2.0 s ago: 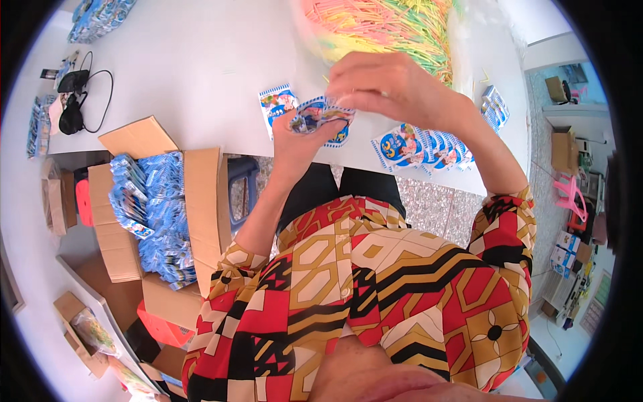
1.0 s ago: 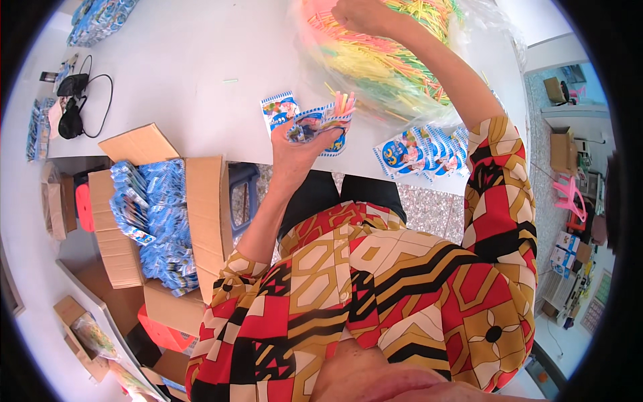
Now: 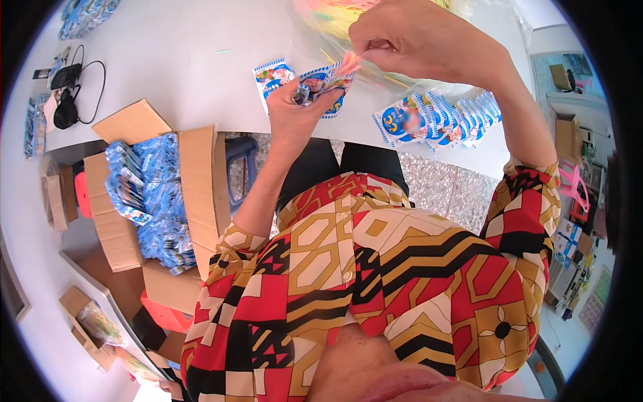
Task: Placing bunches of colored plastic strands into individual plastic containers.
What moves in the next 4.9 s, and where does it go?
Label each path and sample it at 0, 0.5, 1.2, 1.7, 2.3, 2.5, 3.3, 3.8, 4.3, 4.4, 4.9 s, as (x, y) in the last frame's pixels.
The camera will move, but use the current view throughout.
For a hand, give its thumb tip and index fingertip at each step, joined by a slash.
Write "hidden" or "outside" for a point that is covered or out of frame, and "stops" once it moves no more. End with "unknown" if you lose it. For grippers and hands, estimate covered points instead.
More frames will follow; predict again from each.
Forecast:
stack of blue printed pouches: (310, 86) (317, 88) (310, 92) (305, 90) (315, 86) (317, 88) (301, 89) (311, 93) (329, 92) (333, 92) (341, 98)
blue printed pouch: (337, 92) (339, 86) (346, 90) (338, 87) (345, 89) (346, 92) (338, 92) (388, 92) (395, 108) (396, 107) (406, 119)
bunch of pink and yellow strands: (347, 65) (348, 75) (349, 68) (342, 65) (351, 62) (353, 61) (345, 59) (363, 75) hidden hidden hidden
small bunch of pink strands: hidden hidden hidden outside (368, 54) (363, 63) (354, 59) hidden hidden hidden hidden
left hand: (337, 93)/(331, 82) (339, 94)/(328, 87) (338, 97)/(333, 86) (332, 94)/(328, 85) (341, 91)/(335, 82) (343, 94)/(337, 84) (339, 93)/(332, 84) (342, 98)/(335, 93) (344, 89)/(350, 89) (345, 88)/(352, 89) (362, 101)/(362, 98)
right hand: (373, 53)/(384, 51) (357, 61)/(366, 58) (382, 1)/outside outside (406, 59)/(385, 41) (386, 59)/(380, 53) (373, 42)/(363, 33) (388, 95)/(384, 89) (399, 108)/(396, 104) (403, 107)/(405, 99) (370, 95)/(368, 89)

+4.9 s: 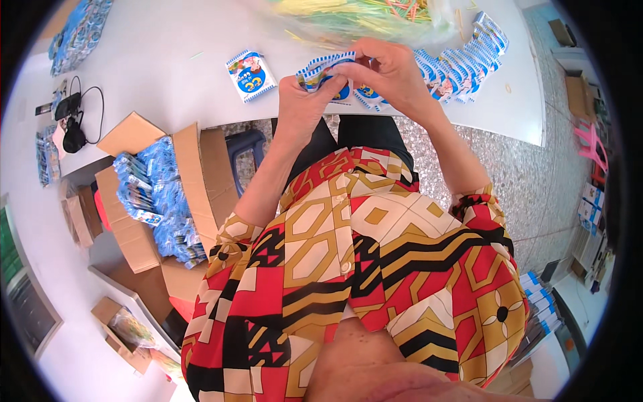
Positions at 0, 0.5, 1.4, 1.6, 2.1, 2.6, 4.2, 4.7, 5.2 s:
stack of blue printed pouches: (318, 75) (299, 79) (293, 72) (287, 72) (291, 72) (289, 75) (266, 68) (288, 64) (289, 66)
blue printed pouch: (341, 78) (333, 86) (327, 74) (321, 71) (325, 72) (322, 74) (299, 61) (319, 64) (318, 66)
bunch of yellow and pink strands: hidden hidden hidden hidden hidden hidden hidden (323, 10) (322, 35)
left hand: (340, 75)/(341, 72) (332, 82)/(328, 72) (331, 77)/(325, 66) (325, 78)/(316, 63) (328, 80)/(319, 62) (325, 82)/(316, 64) (304, 68)/(292, 56) (327, 67)/(321, 54) (327, 70)/(321, 58)
right hand: (347, 67)/(345, 61) (347, 68)/(345, 57) (341, 61)/(341, 53) outside outside outside outside (314, 35)/(313, 33) (322, 47)/(310, 39)

